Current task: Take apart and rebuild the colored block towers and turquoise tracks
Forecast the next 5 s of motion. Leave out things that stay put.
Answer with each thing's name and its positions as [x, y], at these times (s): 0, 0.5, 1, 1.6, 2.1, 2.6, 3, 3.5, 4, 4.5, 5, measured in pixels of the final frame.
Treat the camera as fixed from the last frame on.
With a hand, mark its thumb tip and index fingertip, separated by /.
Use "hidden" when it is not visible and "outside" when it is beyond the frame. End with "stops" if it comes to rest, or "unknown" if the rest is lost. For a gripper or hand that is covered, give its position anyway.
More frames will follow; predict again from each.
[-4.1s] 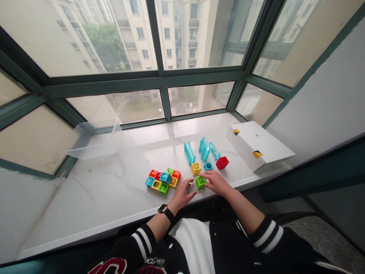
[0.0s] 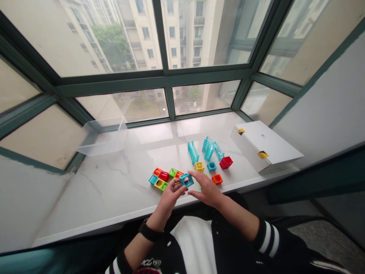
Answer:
blue cube block: [186, 180] [193, 178] [222, 163] [213, 163] stops
left hand: [186, 186]/[183, 181] [190, 187]/[189, 179] [172, 187]/[173, 177] [170, 191]/[174, 180] stops
right hand: [189, 191]/[188, 172] [191, 186]/[192, 170] [218, 169]/[223, 157] [211, 167]/[214, 157] [211, 168]/[214, 158] [211, 168]/[214, 159] [211, 168]/[214, 159] [211, 169]/[214, 159] [210, 169]/[213, 158] [210, 169]/[214, 158] [213, 172]/[216, 158]

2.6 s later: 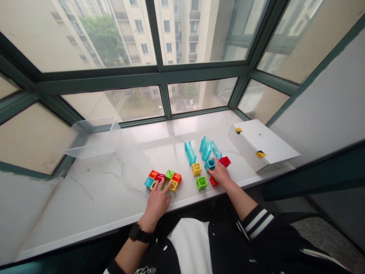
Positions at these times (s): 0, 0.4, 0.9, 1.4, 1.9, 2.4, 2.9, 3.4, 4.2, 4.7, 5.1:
blue cube block: [149, 183] [149, 183] [149, 183] [149, 183] [149, 183] [149, 183] [150, 182] [151, 183] [153, 196] [152, 198] [152, 199]
joined multicolored block base: [161, 180] [161, 180] [161, 180] [161, 180] [161, 180] [161, 180] [161, 180] [162, 184] [164, 188] stops
left hand: [168, 195]/[172, 183] [169, 195]/[172, 182] [168, 195]/[171, 183] [169, 195]/[172, 182] [169, 195]/[172, 183] [169, 196]/[172, 183] [154, 190]/[154, 179] [155, 194]/[155, 185] [156, 198]/[155, 196] [153, 199]/[154, 191] [152, 200]/[156, 193]
right hand: [209, 169]/[212, 159] [209, 169]/[212, 159] [209, 169]/[211, 159] [208, 169]/[211, 158] [208, 169]/[212, 158] [211, 173]/[214, 159] [193, 176]/[189, 170] [179, 197]/[175, 189] [181, 202]/[178, 191] stops

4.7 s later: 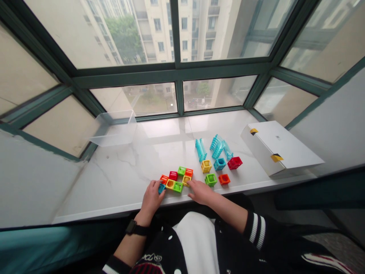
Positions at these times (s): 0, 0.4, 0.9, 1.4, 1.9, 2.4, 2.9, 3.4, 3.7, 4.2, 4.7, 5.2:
blue cube block: [161, 188] [161, 189] [158, 186] [181, 182] [183, 183] [184, 181] [187, 181] [213, 170] [230, 160] [222, 159] stops
left hand: [163, 189]/[163, 182] [162, 190]/[165, 184] [157, 184]/[157, 178] [179, 188]/[178, 179] [179, 190]/[179, 179] [181, 187]/[179, 178] [184, 189]/[182, 180] [186, 191]/[186, 176] [182, 187]/[182, 176] [180, 188]/[181, 179] [180, 189]/[181, 181] [180, 190]/[181, 183]
right hand: [189, 195]/[186, 184] [189, 195]/[186, 184] [190, 194]/[186, 182] [182, 191]/[182, 177] [184, 190]/[182, 176] [183, 191]/[183, 174] [185, 192]/[185, 173] [210, 176]/[212, 162] [226, 164]/[230, 155] [219, 162]/[223, 153] stops

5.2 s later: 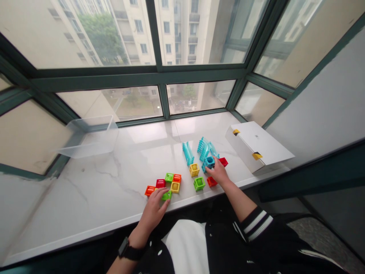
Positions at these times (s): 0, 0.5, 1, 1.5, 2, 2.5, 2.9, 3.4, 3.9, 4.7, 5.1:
yellow cube block: [175, 186] [175, 186] [175, 186] [175, 186] [175, 186] [175, 186] [175, 186] [175, 186] [176, 187] [173, 200] [172, 195]
orange cube block: [177, 178] [177, 178] [177, 178] [177, 178] [177, 178] [177, 178] [177, 178] [177, 178] [177, 178] [174, 187] [172, 185]
left hand: [168, 199]/[169, 191] [167, 199]/[168, 192] [166, 200]/[168, 192] [166, 200]/[167, 192] [159, 198]/[164, 190] [159, 197]/[162, 189] [154, 195]/[154, 188] [152, 197]/[153, 188] [170, 198]/[168, 185] [166, 198]/[165, 186] [165, 198]/[165, 188]
right hand: [206, 167]/[210, 156] [206, 167]/[210, 156] [206, 167]/[211, 156] [206, 167]/[211, 156] [206, 167]/[211, 156] [209, 169]/[216, 156] [211, 169]/[213, 159] [184, 189]/[178, 182] [179, 201]/[175, 192] [177, 207]/[177, 204] [177, 202]/[175, 199]

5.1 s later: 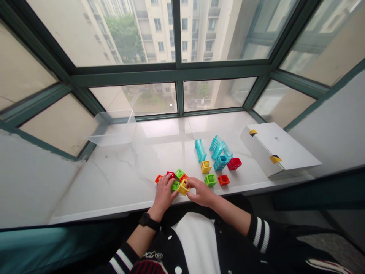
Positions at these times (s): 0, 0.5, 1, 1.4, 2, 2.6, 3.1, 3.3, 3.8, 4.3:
yellow cube block: [184, 187] [187, 183] [187, 182] [188, 180] [190, 178] [207, 165] [208, 161] stops
left hand: [176, 189]/[177, 181] [181, 191]/[177, 177] [181, 192]/[177, 178] [186, 191]/[182, 175] [191, 186]/[189, 176] [204, 172]/[205, 160] [205, 171]/[204, 157] [204, 170]/[205, 159] [204, 170]/[205, 162] [204, 169]/[205, 163]
right hand: [188, 193]/[187, 190] [190, 189]/[190, 179] [189, 188]/[191, 180] [191, 187]/[191, 178] [193, 186]/[190, 178] [210, 168]/[204, 159] [212, 162]/[208, 155] [209, 164]/[205, 158] stops

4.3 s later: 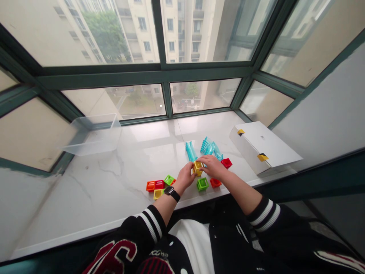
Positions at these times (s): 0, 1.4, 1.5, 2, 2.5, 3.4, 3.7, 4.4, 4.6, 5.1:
orange cube block: [175, 186] [175, 186] [175, 186] [175, 186] [175, 186] [176, 188] [177, 189] [185, 183] [184, 184] [180, 189]
left hand: [196, 173]/[196, 167] [142, 198]/[140, 192] [144, 197]/[142, 191] [149, 197]/[148, 191] [153, 197]/[154, 190] [171, 186]/[173, 185] [170, 186]/[172, 184] [171, 185]/[174, 182] [172, 187]/[174, 178] [181, 192]/[177, 181]
right hand: [200, 168]/[195, 163] [200, 167]/[195, 163] [201, 167]/[195, 162] [200, 168]/[195, 162] [194, 175]/[188, 174] [177, 192]/[178, 188] [177, 194]/[179, 189] [192, 186]/[188, 177] [190, 187]/[187, 179] [185, 194]/[186, 181]

